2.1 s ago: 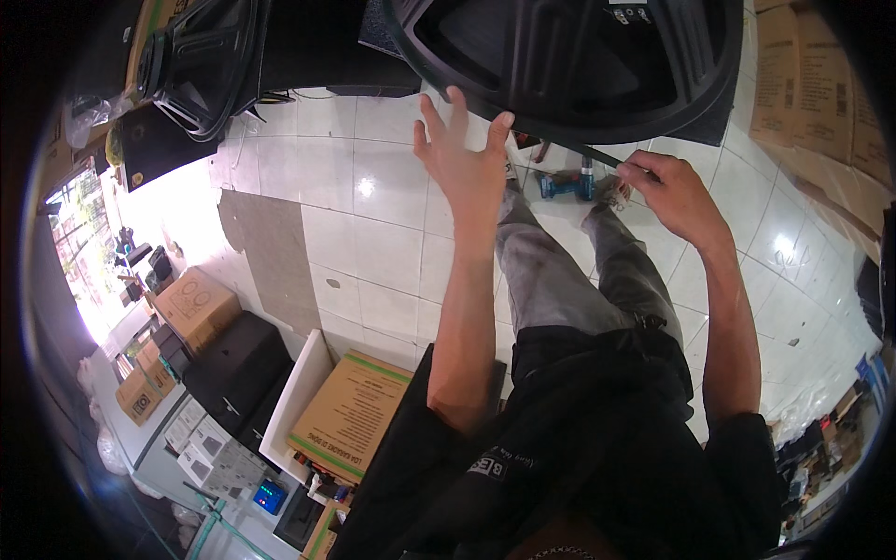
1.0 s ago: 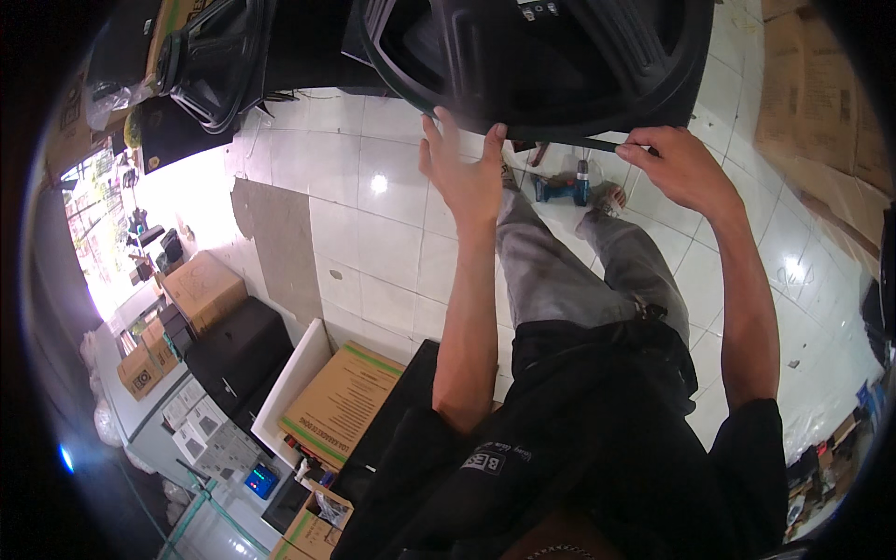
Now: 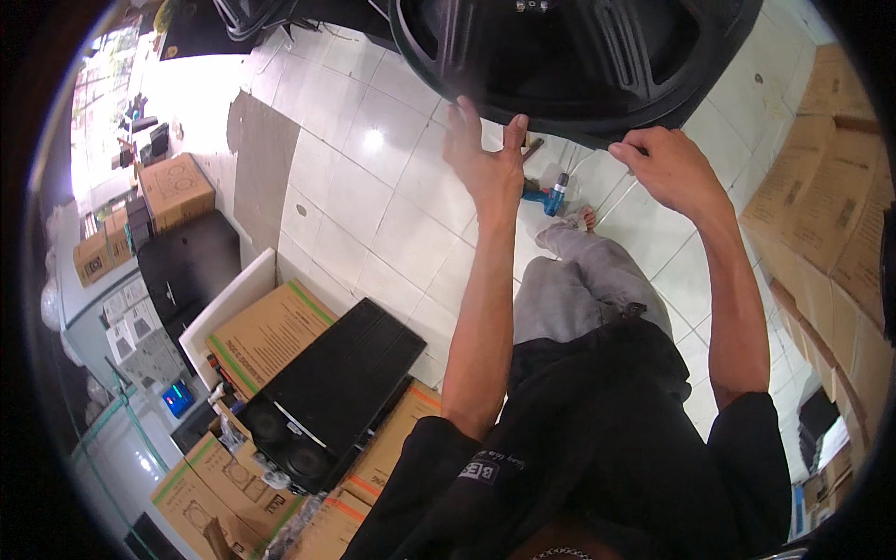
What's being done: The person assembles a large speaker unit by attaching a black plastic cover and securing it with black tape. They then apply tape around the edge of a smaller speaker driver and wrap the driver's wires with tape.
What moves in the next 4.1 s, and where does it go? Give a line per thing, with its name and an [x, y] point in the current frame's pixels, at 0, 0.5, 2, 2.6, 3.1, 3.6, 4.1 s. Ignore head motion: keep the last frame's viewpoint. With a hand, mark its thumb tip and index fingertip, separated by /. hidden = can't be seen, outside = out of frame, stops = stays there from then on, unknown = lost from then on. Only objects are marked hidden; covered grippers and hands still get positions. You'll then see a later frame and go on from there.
nearly empty tape roll: [630, 150] [657, 140] [709, 108] [721, 88] [726, 83] [728, 67] [711, 44]
left hand: [528, 122]/[462, 100] [519, 117]/[466, 108] [595, 132]/[530, 134] [620, 124]/[546, 139] [640, 121]/[566, 144] [646, 119]/[582, 139] [634, 102]/[573, 134]
right hand: [617, 149]/[629, 161] [647, 136]/[656, 145] [699, 109]/[701, 111] [710, 89]/[713, 90] [720, 88]/[723, 87] [720, 72]/[722, 69] [712, 57]/[705, 48]

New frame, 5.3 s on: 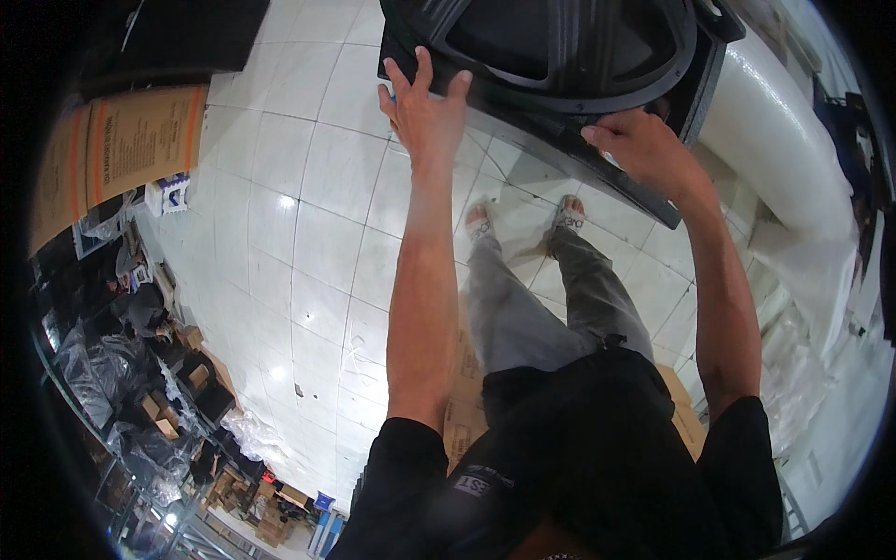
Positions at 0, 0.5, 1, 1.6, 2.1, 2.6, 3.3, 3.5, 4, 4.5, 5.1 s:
nearly empty tape roll: hidden hidden hidden [651, 113] [660, 104] [663, 97] [671, 89] [669, 87] [671, 79] [680, 72] [685, 35]
left hand: [470, 78]/[423, 52] [498, 94]/[440, 69] [522, 102]/[455, 83] [545, 106]/[476, 92] [560, 105]/[490, 96] [575, 107]/[500, 104] [603, 108]/[524, 122] [610, 101]/[534, 117] [626, 93]/[550, 117] [636, 94]/[582, 118] [645, 78]/[594, 113]
right hand: [589, 133]/[600, 143] [614, 131]/[617, 135] [631, 120]/[634, 124] [639, 109]/[646, 109] [651, 97]/[658, 93] [657, 92]/[660, 87] [672, 81]/[675, 78] [673, 72]/[676, 68] [677, 62]/[678, 57] [682, 51]/[681, 45] [681, 31]/[677, 25]

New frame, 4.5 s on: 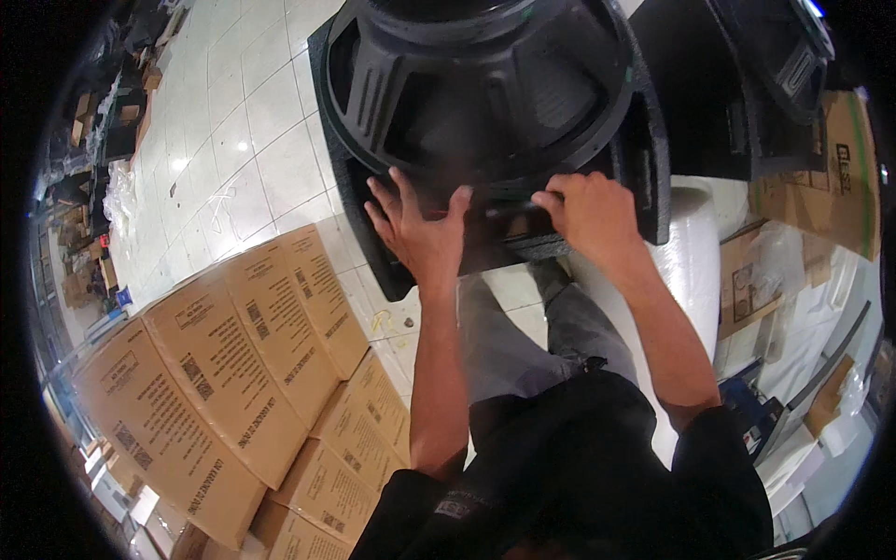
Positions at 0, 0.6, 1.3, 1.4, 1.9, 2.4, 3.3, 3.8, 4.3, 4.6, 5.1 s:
nearly empty tape roll: [518, 210] [572, 191] [625, 152] [628, 149] [629, 153] [632, 146] [645, 110] hidden hidden hidden hidden
left hand: [465, 194]/[394, 173] [486, 190]/[411, 178] [499, 188]/[425, 182] [501, 188]/[426, 183] [529, 179]/[433, 182] [557, 199]/[532, 177] [610, 189]/[582, 155] [625, 175]/[601, 138] [635, 151]/[617, 110] [635, 138]/[619, 95] [636, 131]/[623, 81]
right hand: [540, 197]/[555, 195] [566, 184]/[579, 179] [606, 155]/[617, 147] [609, 154]/[619, 145] [614, 156]/[622, 148] [616, 152]/[625, 143] [632, 115]/[640, 105] [640, 89]/[642, 82] [631, 80]/[642, 72] [627, 73]/[639, 62] [632, 68]/[633, 56]

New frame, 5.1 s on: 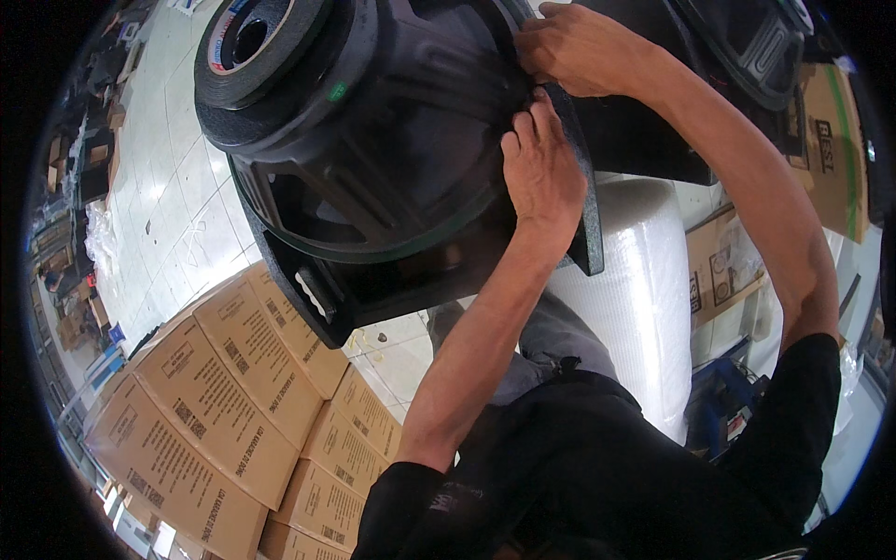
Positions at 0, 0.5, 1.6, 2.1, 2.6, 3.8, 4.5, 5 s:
nearly empty tape roll: hidden hidden [613, 116] [554, 139] [439, 247] [266, 268] [389, 81] [399, 91]
thick black foam tape roll: [251, 34] [251, 34] [251, 34] [251, 34] [251, 34] [189, 306] [285, 54] [322, 17]
left hand: [560, 149]/[537, 95] [563, 145]/[545, 110] [558, 128]/[524, 81] [589, 126]/[564, 100] [343, 364]/[385, 362] [206, 329]/[206, 326] [141, 110]/[147, 105] unknown
right hand: [544, 79]/[546, 63] [544, 77]/[544, 67] [769, 131]/[717, 80] [784, 248]/[780, 184] [428, 334]/[412, 303] [185, 319]/[200, 283] [279, 91]/[298, 72] [317, 26]/[332, 28]

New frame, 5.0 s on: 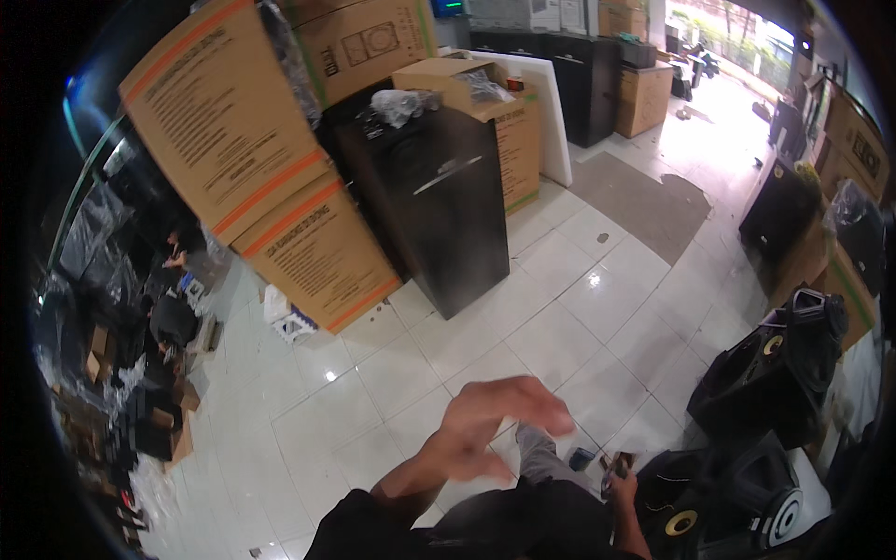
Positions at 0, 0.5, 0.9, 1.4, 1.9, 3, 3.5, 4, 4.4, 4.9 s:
nearly empty tape roll: [610, 479] [615, 400] [618, 385] [728, 314] stops
thick black foam tape roll: [619, 468] [627, 357] [633, 347] [693, 307] hidden [664, 296] [669, 318] [659, 339] [667, 402] [679, 401]
left hand: [515, 470]/[555, 423] [508, 125]/[557, 129] [566, 243]/[567, 236] [654, 239]/[652, 235] [687, 245]/[676, 238] [731, 263]/[722, 270] [739, 268]/[722, 263] [714, 302]/[714, 297] [679, 347]/[679, 351] [731, 366]/[735, 366]
right hand: [610, 473]/[617, 470] [627, 351]/[632, 355] [646, 340]/[646, 344] [699, 306]/[699, 314] [657, 344]/[645, 369] [668, 291]/[662, 308] [673, 308]/[666, 325] [665, 329]/[655, 345] [665, 386]/[669, 394] [687, 402]/[682, 409]

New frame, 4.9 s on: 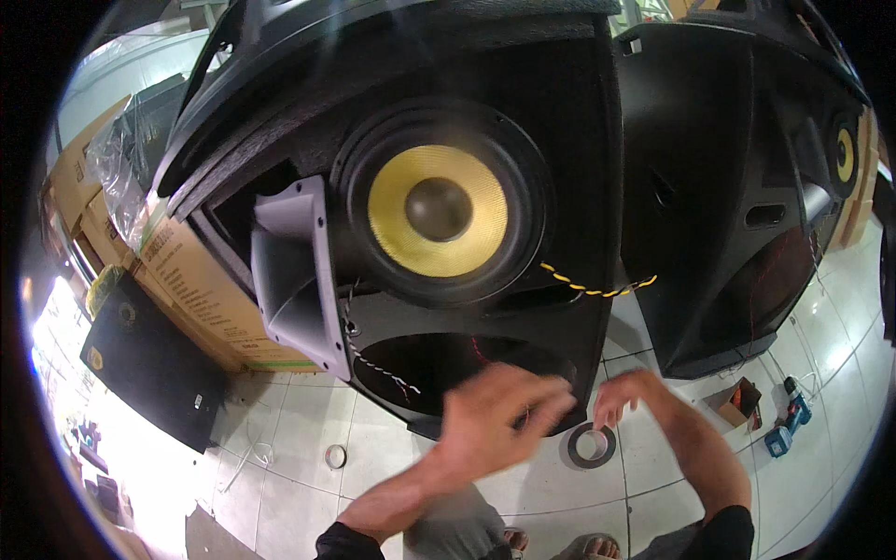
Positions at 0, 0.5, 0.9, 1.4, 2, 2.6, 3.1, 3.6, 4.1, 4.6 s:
thick black foam tape roll: [591, 445] [591, 445] [591, 445] [591, 445] [591, 445] [589, 442] [597, 473] [571, 468] [565, 395] [556, 362]
small yellow-cone speaker driver: [438, 209] [439, 208] [448, 218] [498, 470] [504, 490] [478, 396] [483, 380] [481, 394] stops
left hand: [559, 401]/[556, 387] [362, 203]/[340, 157] [347, 167]/[347, 146] [431, 443]/[427, 433] [482, 463]/[480, 467] [449, 371]/[447, 369] [446, 391]/[445, 376] [541, 468]/[547, 447] [549, 436]/[544, 401] [535, 395]/[501, 356]
right hand: [599, 432]/[601, 426] [542, 247]/[559, 174] [541, 251]/[549, 220] [587, 457]/[595, 435] [537, 501]/[534, 489] [581, 466]/[586, 448] [599, 482]/[598, 459] [577, 502]/[582, 462] [571, 442]/[572, 403] [544, 409]/[575, 350]

